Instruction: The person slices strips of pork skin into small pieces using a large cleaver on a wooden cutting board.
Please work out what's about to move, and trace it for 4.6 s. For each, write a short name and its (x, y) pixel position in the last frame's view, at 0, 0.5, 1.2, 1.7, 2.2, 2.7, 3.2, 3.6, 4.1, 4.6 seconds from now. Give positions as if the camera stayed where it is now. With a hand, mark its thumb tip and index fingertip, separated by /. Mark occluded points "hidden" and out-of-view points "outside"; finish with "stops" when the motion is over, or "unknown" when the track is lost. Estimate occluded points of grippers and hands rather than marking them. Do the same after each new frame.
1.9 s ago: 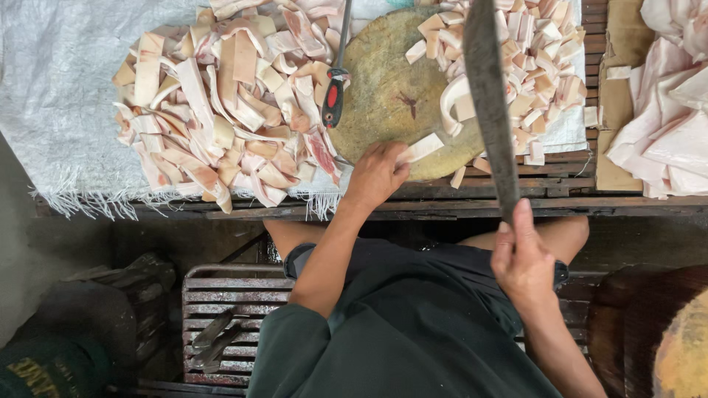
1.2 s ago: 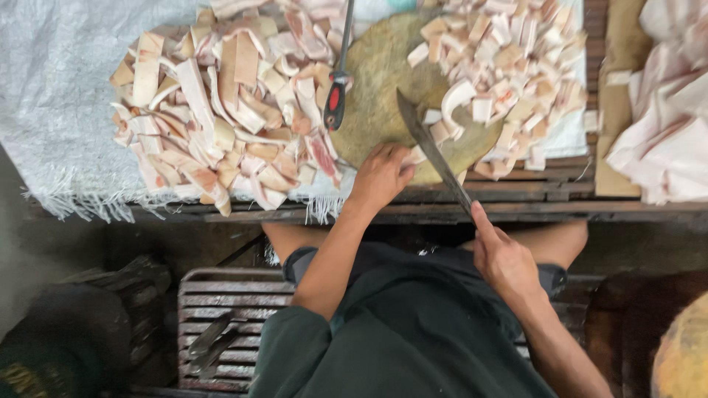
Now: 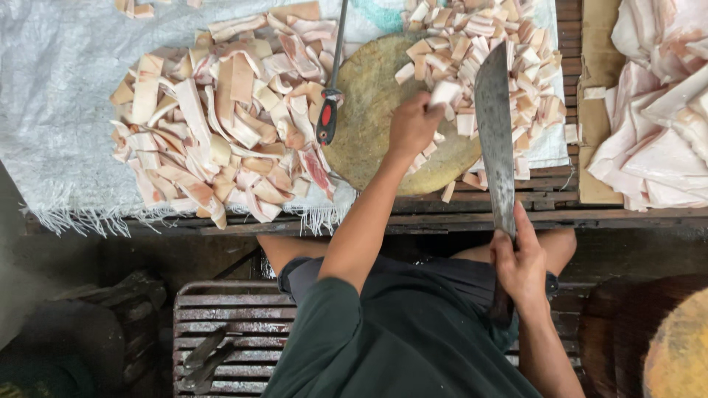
large cleaver: (498, 160) (433, 181) (438, 171) (430, 173) (424, 176) (417, 178) (418, 197) (470, 136) (496, 138) (459, 160)
curled white pork skin strip: (445, 95) (390, 137) (406, 167) (401, 169) (398, 174) (393, 174) hidden hidden hidden hidden
tan-backed pork skin strip: hidden hidden hidden hidden hidden hidden hidden hidden (237, 199) (409, 134)
left hand: (443, 107)/(437, 104) (383, 144)/(384, 133) (386, 178)/(385, 166) (386, 174)/(385, 164) (392, 172)/(388, 166) (392, 168)/(389, 165) (294, 201)/(283, 193) (257, 204)/(227, 205) (235, 199)/(235, 197) (369, 147)/(364, 138)
right hand: (500, 234)/(518, 203) (474, 245)/(474, 213) (470, 246)/(470, 214) (467, 247)/(464, 214) (462, 250)/(460, 217) (459, 255)/(456, 219) (469, 257)/(461, 225) (500, 196)/(499, 165) (503, 199)/(516, 164) (476, 217)/(484, 185)

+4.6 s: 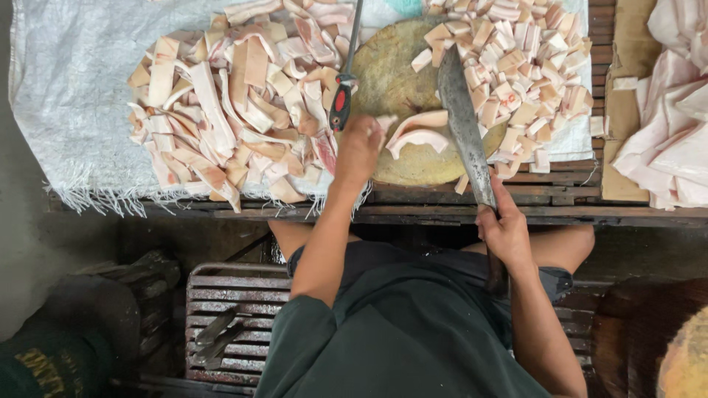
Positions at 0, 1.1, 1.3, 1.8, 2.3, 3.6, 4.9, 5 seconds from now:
tan-backed pork skin strip: (420, 121) (420, 121) (429, 115) (445, 128) (431, 104) (419, 91) stops
arched pink pork skin strip: (420, 137) (420, 137) (420, 137) (420, 137) (420, 137) (414, 148) (415, 155) (415, 157)
cream pork skin strip: (382, 124) (356, 126) stops
left hand: (379, 132)/(375, 122) (421, 151)/(400, 132) (425, 128)/(409, 137) (440, 148)/(431, 134) (444, 128)/(442, 116) (422, 153)/(425, 134) (405, 172)/(402, 158) (408, 170)/(405, 156)
right hand: (484, 208)/(495, 176) (478, 205)/(487, 170) (478, 209)/(489, 176) (485, 205)/(495, 172) (486, 207)/(499, 171) (496, 215)/(505, 183) (491, 228)/(495, 193) (504, 234)/(516, 200)

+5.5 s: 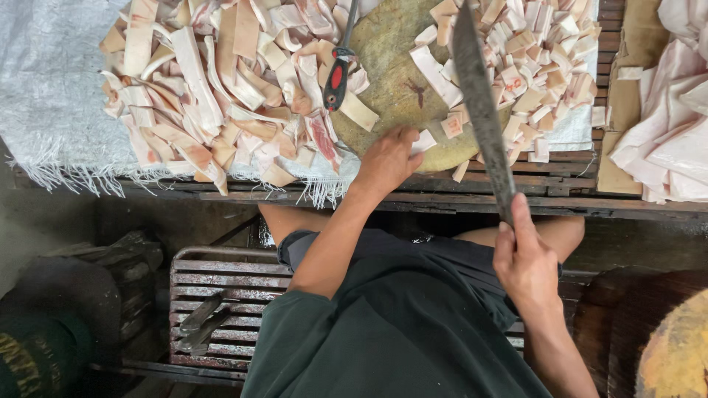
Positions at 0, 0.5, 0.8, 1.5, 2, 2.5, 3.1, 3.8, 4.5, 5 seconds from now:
large cleaver: (488, 130) (491, 137) (511, 137) (474, 137) (456, 143) (447, 145) (432, 144) (455, 150) (477, 107) (482, 127)
tan-backed pork skin strip: (436, 76) (436, 76) (451, 82) (434, 133) (430, 137) (421, 138) (414, 141) (414, 144) hidden hidden
cream pork skin strip: (358, 112) (358, 112) (358, 112) (358, 112) (358, 112) (358, 112) (358, 112) (358, 112) (406, 103) (439, 117)
left hand: (420, 154)/(413, 138) (408, 118)/(419, 101) (429, 71)/(446, 58) (419, 135)/(420, 132) (407, 144)/(401, 136) (411, 139)/(409, 132) (408, 142)/(401, 140) (398, 134)/(387, 129) (401, 119)/(396, 93) (426, 154)/(423, 125)
right hand: (504, 229)/(522, 196) (504, 220)/(522, 185) (512, 223)/(533, 190) (495, 211)/(506, 177) (482, 225)/(487, 190) (474, 227)/(478, 191) (470, 230)/(469, 196) (480, 236)/(489, 203) (508, 177)/(507, 143) (503, 200)/(513, 168)

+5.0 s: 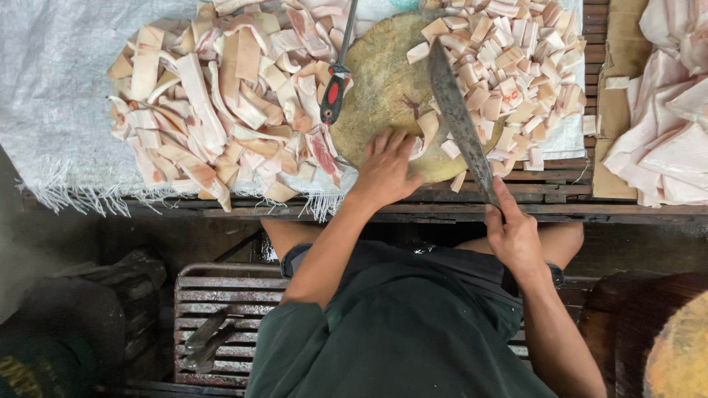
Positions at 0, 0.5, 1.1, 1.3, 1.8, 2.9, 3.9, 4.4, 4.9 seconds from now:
large cleaver: (467, 140) (462, 154) (460, 152) (509, 140) (495, 139) (438, 157) (537, 110) (528, 112) (510, 86)
cream pork skin strip: (425, 133) (420, 145) (412, 151) (418, 148) (411, 157) (405, 156) hidden hidden hidden
pile of diced pork skin: (510, 72) (510, 72) (510, 72) (510, 72) (510, 72) (510, 72) (508, 10) outside (542, 66)
left hand: (416, 167)/(411, 140) (406, 170)/(417, 149) (396, 171)/(396, 150) (404, 167)/(403, 145) (400, 173)/(395, 153) (406, 172)/(390, 153) (506, 74)/(485, 2) outside (322, 75)/(314, 64)
right hand: (491, 209)/(498, 178) (482, 227)/(492, 193) (489, 235)/(495, 197) (508, 236)/(532, 211) (502, 241)/(522, 217) (465, 248)/(473, 214) (520, 185)/(546, 157) (516, 182)/(539, 155) (538, 147)/(540, 119)

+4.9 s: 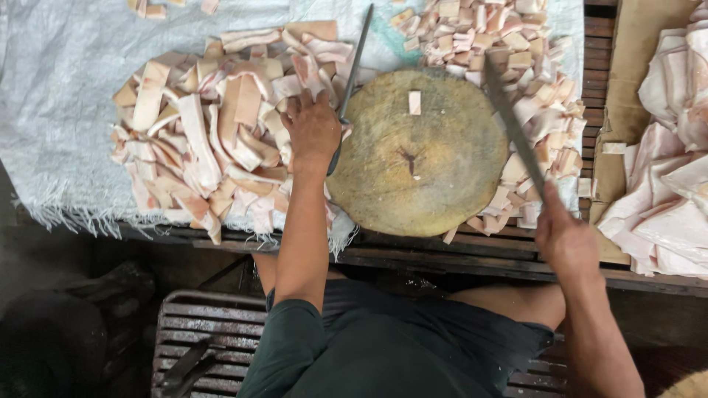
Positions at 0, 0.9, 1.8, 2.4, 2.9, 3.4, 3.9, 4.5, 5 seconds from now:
large cleaver: (522, 144) (474, 197) (471, 212) (496, 205) (478, 213) (458, 215) (444, 217) (483, 205) (447, 212)
twisted pink pork skin strip: hidden (270, 78) (442, 177) (446, 199) (439, 205) (432, 207) (423, 207) hidden hidden
flat white pork skin strip: hidden hidden (406, 196) (359, 194) (359, 194) (359, 194) (359, 194) (411, 196) (418, 200)
left hand: (334, 112)/(327, 101) (274, 89)/(262, 77) (390, 206)/(401, 191) (424, 207)/(429, 192) (420, 213)/(419, 203) (421, 216)/(422, 201) (422, 212)/(421, 195) (395, 213)/(395, 190) (405, 215)/(406, 193)
right hand: (545, 208)/(549, 182) (477, 257)/(471, 235) (487, 285)/(501, 254) (502, 285)/(520, 252) (501, 298)/(512, 268) (488, 299)/(495, 267) (480, 306)/(482, 272) (495, 280)/(506, 249) (473, 296)/(479, 264)

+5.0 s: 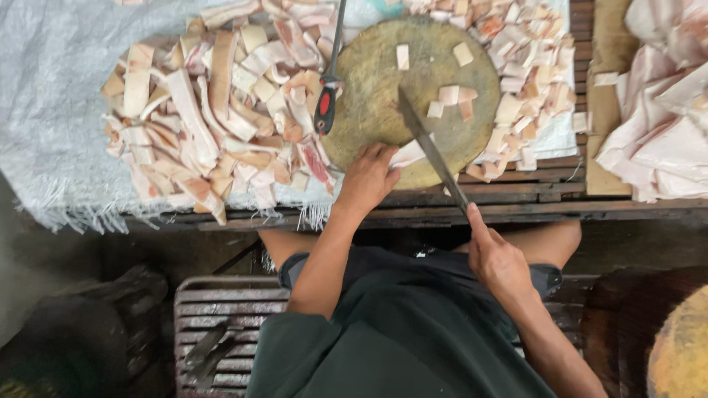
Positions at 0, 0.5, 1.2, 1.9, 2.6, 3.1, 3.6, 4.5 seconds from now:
large cleaver: (437, 161) (434, 158) (446, 163) (473, 153) (430, 182) (440, 137) (452, 133) (452, 79)
long peach pork skin strip: hidden hidden hidden hidden hidden hidden (206, 68) (370, 134)
left hand: (397, 172)/(395, 150) (404, 169)/(400, 150) (400, 169)/(396, 152) (402, 169)/(396, 154) (373, 163)/(376, 147) (259, 112)/(198, 64) (214, 89)/(183, 74) (367, 146)/(353, 116)
right hand: (473, 239)/(474, 206) (473, 239)/(472, 202) (484, 236)/(486, 206) (493, 239)/(504, 208) (475, 259)/(475, 223) (472, 199)/(474, 171) (465, 193)/(478, 166) (497, 136)/(492, 106)

